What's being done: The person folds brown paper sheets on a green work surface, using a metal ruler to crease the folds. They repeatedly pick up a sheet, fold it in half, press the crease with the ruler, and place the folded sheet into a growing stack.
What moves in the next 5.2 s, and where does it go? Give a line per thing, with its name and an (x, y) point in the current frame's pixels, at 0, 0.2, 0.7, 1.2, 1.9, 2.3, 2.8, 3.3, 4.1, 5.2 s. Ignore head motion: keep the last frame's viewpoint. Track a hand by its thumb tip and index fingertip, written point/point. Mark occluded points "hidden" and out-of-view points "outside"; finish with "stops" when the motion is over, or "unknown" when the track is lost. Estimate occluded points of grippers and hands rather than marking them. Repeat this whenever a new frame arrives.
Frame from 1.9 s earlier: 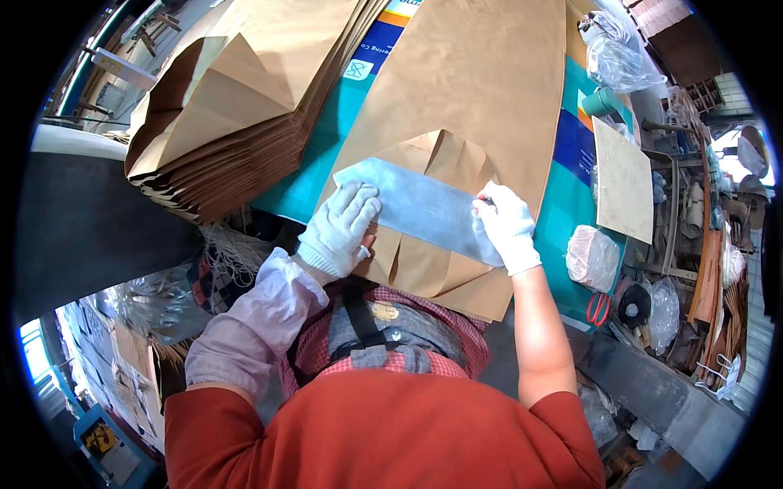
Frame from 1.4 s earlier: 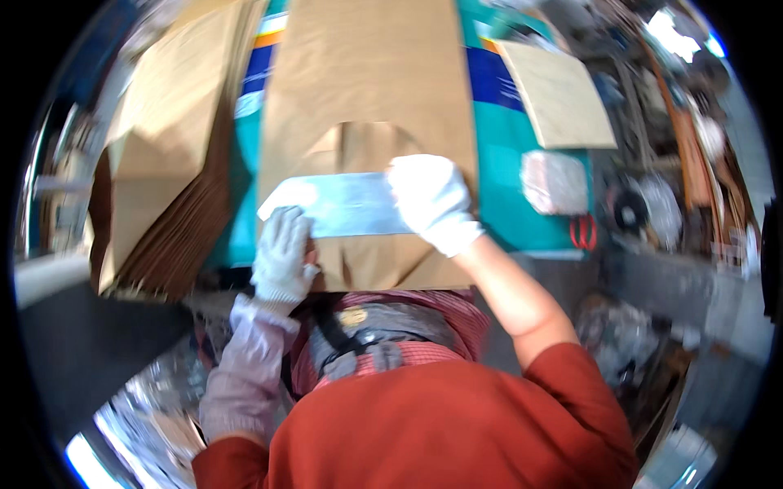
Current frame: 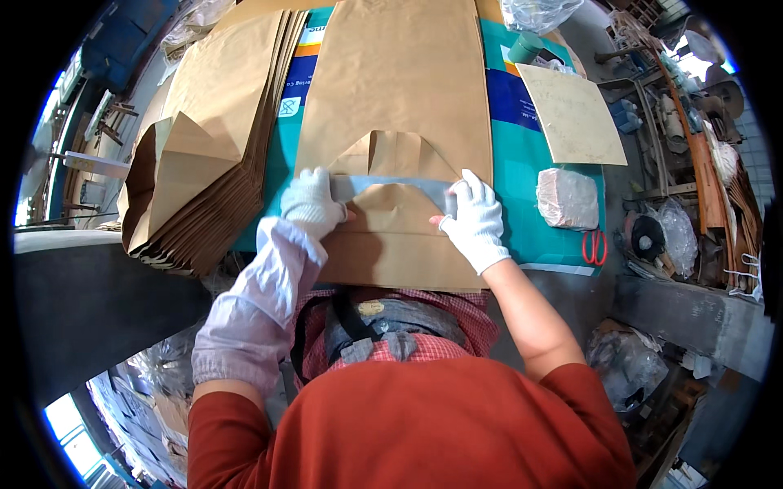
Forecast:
metal ruler: (391, 182) (396, 179) (310, 203) (432, 126) (487, 119) stops
brown paper bag: (395, 110) (396, 107) (395, 115) (400, 96) (183, 95) (213, 98) stops
brown paper bag: hidden hidden hidden hidden (355, 77) (355, 77) (397, 122) (401, 121) (399, 94) (396, 103)
left hand: (345, 216)/(330, 185) (349, 194)/(337, 155) (377, 228)/(386, 181) (301, 200)/(298, 195) (115, 177)/(112, 181) (132, 213)/(123, 208) (315, 200)/(315, 170) (293, 207)/(308, 180) (308, 180)/(301, 189) (351, 184)/(343, 136)
right hand: (437, 218)/(454, 191) (431, 200)/(456, 171) (411, 229)/(409, 188) (471, 151)/(485, 137) (245, 141)/(237, 126) (315, 211)/(310, 182) (491, 200)/(495, 201) (491, 209)/(493, 193) (483, 200)/(498, 194) (458, 190)/(470, 161)

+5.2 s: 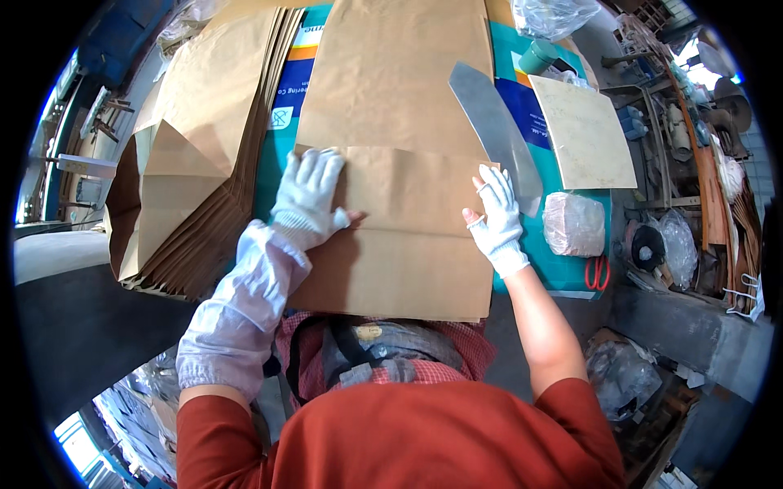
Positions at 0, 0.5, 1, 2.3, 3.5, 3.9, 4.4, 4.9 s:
metal ruler: (497, 134) (497, 134) (497, 134) (497, 134) (493, 121) (401, 173) (373, 231) (379, 230)
brown paper bag: (398, 116) (394, 115) (403, 122) (392, 131) (391, 127) (396, 118) stops
left hand: (348, 206)/(339, 155) (338, 215)/(344, 165) (344, 157)/(344, 132) (408, 192)/(411, 153) (350, 262)/(346, 205) (387, 232)/(365, 182) (334, 269)/(335, 238) (327, 272)/(330, 238)
right hand: (461, 213)/(475, 182) (414, 251)/(430, 193) (394, 295)/(393, 268) (440, 239)/(455, 202) (494, 159)/(520, 150) (481, 174)/(483, 172) (428, 202)/(435, 200) (406, 234)/(409, 208)

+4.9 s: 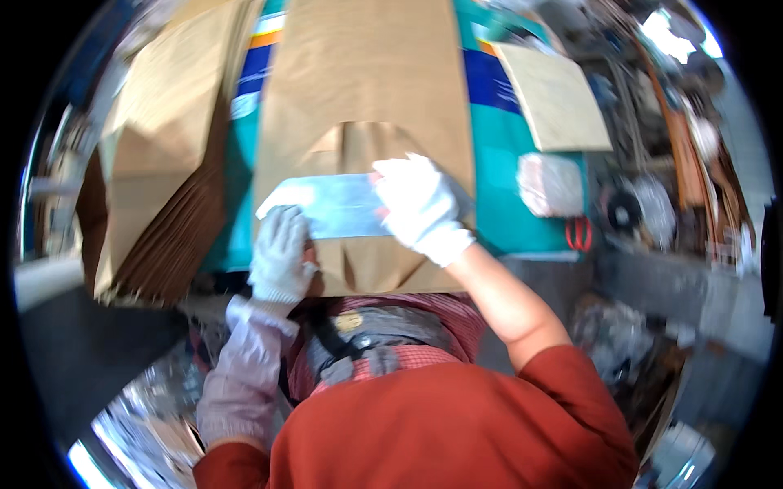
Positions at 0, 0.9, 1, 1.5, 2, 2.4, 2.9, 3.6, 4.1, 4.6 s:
metal ruler: (357, 205) (366, 204) (361, 205) (371, 178) (279, 204) (355, 203) (455, 111) (461, 106) stops
brown paper bag: (365, 98) (365, 98) (365, 98) (371, 95) (370, 106) (370, 96) (360, 89) (168, 121) (168, 93) (168, 93)
brown paper bag: hidden hidden hidden hidden hidden hidden hidden (345, 72) (345, 72) (374, 119)
left hand: (306, 256)/(307, 219) (309, 262)/(322, 221) (309, 251)/(323, 222) (322, 211)/(304, 168) (350, 228)/(361, 186) (290, 215)/(274, 182) (258, 187)/(258, 190) (90, 211)/(89, 204) (192, 217)/(185, 182) (278, 205)/(280, 172)
right hand: (384, 209)/(386, 182) (400, 214)/(392, 195) (422, 225)/(406, 218) (417, 212)/(438, 176) (403, 223)/(400, 188) (419, 204)/(437, 169) (449, 199)/(457, 184) (209, 187)/(202, 174) (463, 208)/(475, 185) (474, 196)/(476, 194)

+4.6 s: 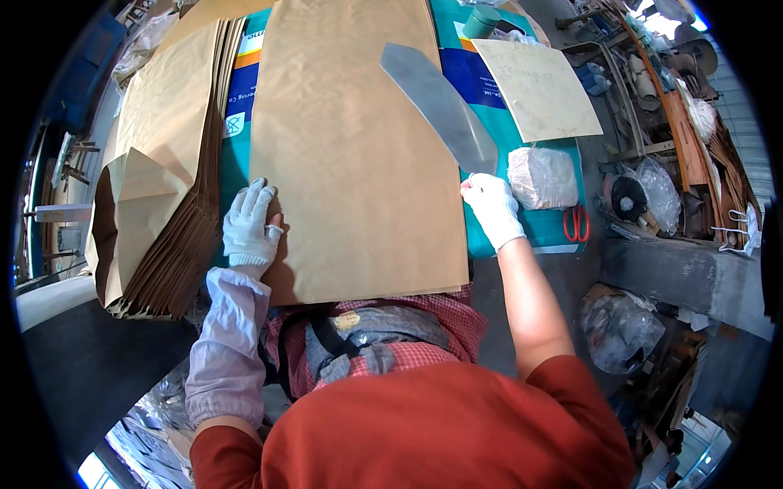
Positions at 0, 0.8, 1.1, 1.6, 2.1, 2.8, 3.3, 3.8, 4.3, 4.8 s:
brown paper bag: (355, 128) (349, 102) (346, 97) (345, 108) (345, 111) (337, 106) (345, 114) stops
left hand: (273, 220)/(270, 189) (262, 202)/(256, 213) (265, 194)/(260, 212) (264, 190)/(252, 193) (299, 222)/(274, 172) (292, 214)/(293, 161) (301, 152)/(302, 127) (371, 261)/(374, 245) (363, 189)/(362, 151) (243, 179)/(262, 152)
right hand: (462, 192)/(464, 190) (449, 187)/(465, 194) (454, 191)/(467, 191) (385, 200)/(389, 161) (414, 196)/(424, 153) (362, 220)/(359, 162) (360, 287)/(361, 254) (490, 196)/(445, 176) (405, 220)/(414, 178) (391, 216)/(402, 173)

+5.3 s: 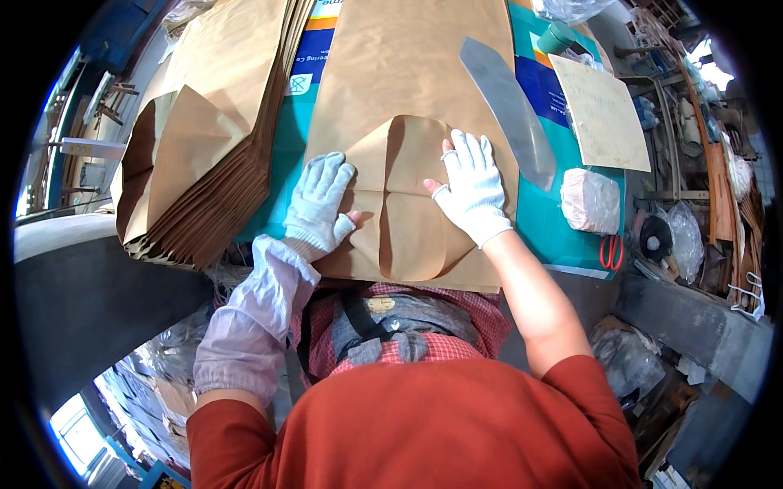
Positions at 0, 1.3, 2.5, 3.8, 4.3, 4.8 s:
metal ruler: (509, 110) (401, 197) (407, 193) (326, 187) (421, 152) (501, 105)
brown paper bag: (412, 95) (417, 90) (417, 90) (419, 95) (419, 87) (362, 90)
left hand: (359, 216)/(351, 168) (351, 239)/(355, 206) (343, 238)/(357, 211) (397, 227)/(412, 172) (320, 192)/(310, 170) (232, 113)/(242, 107)
right hand: (429, 181)/(449, 145) (455, 175)/(460, 174) (444, 210)/(440, 193) (427, 224)/(431, 178) (477, 162)/(500, 148) (457, 177)/(462, 158)

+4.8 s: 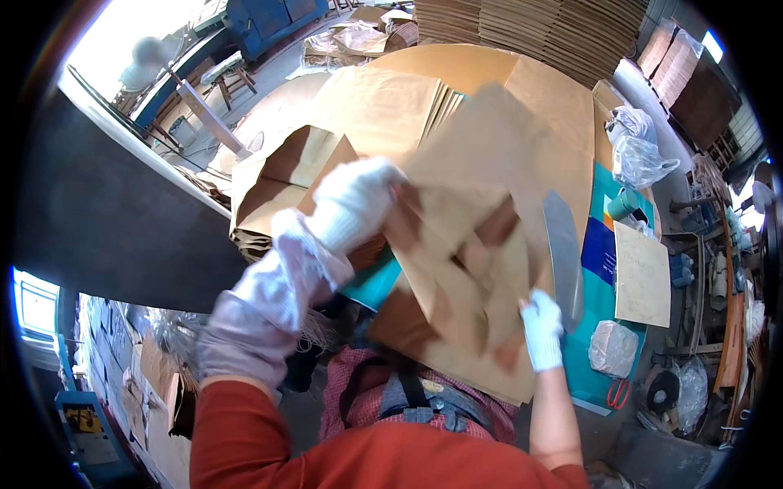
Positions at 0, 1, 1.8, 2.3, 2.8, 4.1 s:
brown paper bag: (471, 208) (362, 132) stops
brown paper bag: (557, 141) (557, 141) (510, 247) (512, 217) (507, 206) (520, 224)
left hand: (380, 183)/(388, 182) (307, 217)/(309, 188) (400, 268)/(420, 251) (405, 249)/(395, 252) (413, 249)/(401, 254) (475, 256)/(482, 224)
right hand: (517, 301)/(525, 287) (530, 332)/(549, 313) (549, 332)/(556, 322) (547, 317)/(554, 325) (548, 316)/(559, 318) (528, 332)/(545, 313)

